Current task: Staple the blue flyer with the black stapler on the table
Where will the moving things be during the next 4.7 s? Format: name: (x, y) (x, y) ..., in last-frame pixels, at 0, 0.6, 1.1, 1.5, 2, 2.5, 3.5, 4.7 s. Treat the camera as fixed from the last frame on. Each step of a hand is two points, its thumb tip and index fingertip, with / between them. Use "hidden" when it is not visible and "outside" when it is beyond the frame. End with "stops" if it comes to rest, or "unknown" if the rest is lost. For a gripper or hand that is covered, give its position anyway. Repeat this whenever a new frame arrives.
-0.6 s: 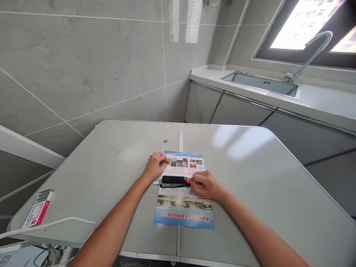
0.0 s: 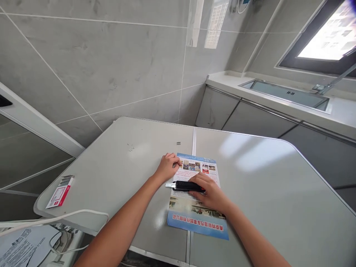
black stapler with orange button: (188, 186) (199, 173) (202, 170) (196, 181) (198, 184) stops
left hand: (177, 164)/(181, 166) (183, 159)/(187, 161) (180, 160)/(183, 156) (178, 155)/(179, 152) (190, 168)/(192, 167) (191, 173)/(193, 174) (181, 156)/(184, 163) (175, 148)/(178, 147)
right hand: (191, 191)/(188, 185) (206, 184)/(196, 179) (210, 177)/(205, 170) (196, 184)/(198, 178) (200, 187)/(196, 173) (194, 191)/(188, 176) (211, 154)/(210, 151) (241, 150)/(237, 165)

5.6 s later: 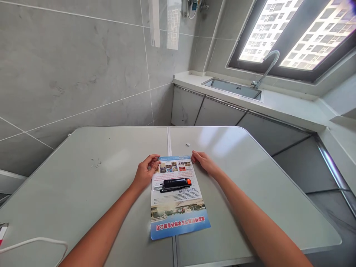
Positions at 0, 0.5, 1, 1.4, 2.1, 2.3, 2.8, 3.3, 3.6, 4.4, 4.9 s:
black stapler with orange button: (176, 185) (177, 185) (178, 176) (179, 178) (180, 176) (180, 177) (181, 176) (180, 177) (180, 177) (180, 176) (181, 180)
small strip of staples: (157, 160) (163, 167) (163, 168) (164, 168) (167, 171) hidden hidden hidden hidden hidden hidden
left hand: (159, 163)/(160, 157) (164, 170)/(165, 165) (164, 170)/(164, 168) (165, 171)/(165, 169) (166, 174)/(170, 173) (166, 173)/(169, 171) (165, 172)/(170, 171) (168, 178)/(171, 174) (169, 178)/(171, 176) (168, 178)/(170, 178) (169, 186)/(171, 176)
right hand: (193, 151)/(196, 163) (184, 191)/(178, 177) (181, 181)/(178, 172) (180, 180)/(177, 171) (180, 179)/(177, 171) (180, 179)/(178, 171) (181, 179)/(178, 171) (180, 180)/(178, 171) (180, 180)/(177, 171) (180, 180)/(177, 172) (183, 183)/(178, 175)

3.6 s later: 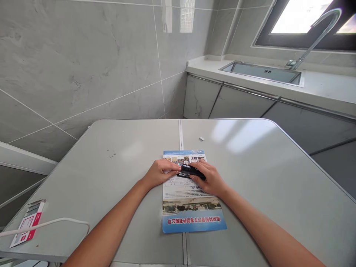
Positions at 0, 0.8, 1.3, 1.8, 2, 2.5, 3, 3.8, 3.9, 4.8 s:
black stapler with orange button: (191, 172) (192, 172) (193, 175) (187, 186) (191, 173) (220, 152) (217, 153) (215, 153) stops
left hand: (179, 173)/(182, 171) (179, 173)/(181, 173) (179, 181)/(182, 171) (180, 181)/(182, 176) (180, 175)/(177, 167) (177, 168)/(177, 157) stops
right hand: (191, 176)/(189, 166) (192, 176)/(188, 167) (194, 180)/(189, 170) (190, 187)/(181, 183) (196, 176)/(189, 168) (221, 152)/(216, 145) (217, 154)/(210, 145) (217, 154)/(208, 147) (217, 154)/(208, 147) (219, 156)/(206, 150)

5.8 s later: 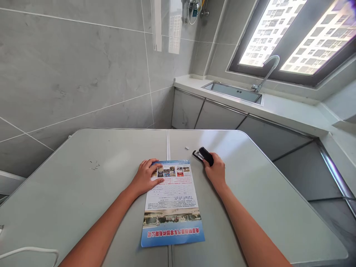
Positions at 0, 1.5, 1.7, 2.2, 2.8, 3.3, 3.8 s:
black stapler with orange button: (204, 156) (137, 197) stops
blue printed flyer: (171, 199) (136, 211) (136, 211) (133, 213) stops
small strip of staples: (187, 148) (187, 148) (187, 148) (187, 148) (187, 148) (189, 149) (156, 152)
left hand: (162, 178)/(162, 168) (133, 168)/(136, 169) (132, 168)/(134, 169) (131, 168)/(133, 169) (131, 168)/(133, 169) (130, 169)/(135, 170) (128, 167)/(131, 167)
right hand: (206, 160)/(207, 155) (164, 169)/(161, 164) (157, 170)/(156, 166) (146, 172)/(140, 169) (152, 169)/(149, 167) (187, 148)/(185, 148) (156, 152)/(155, 150)

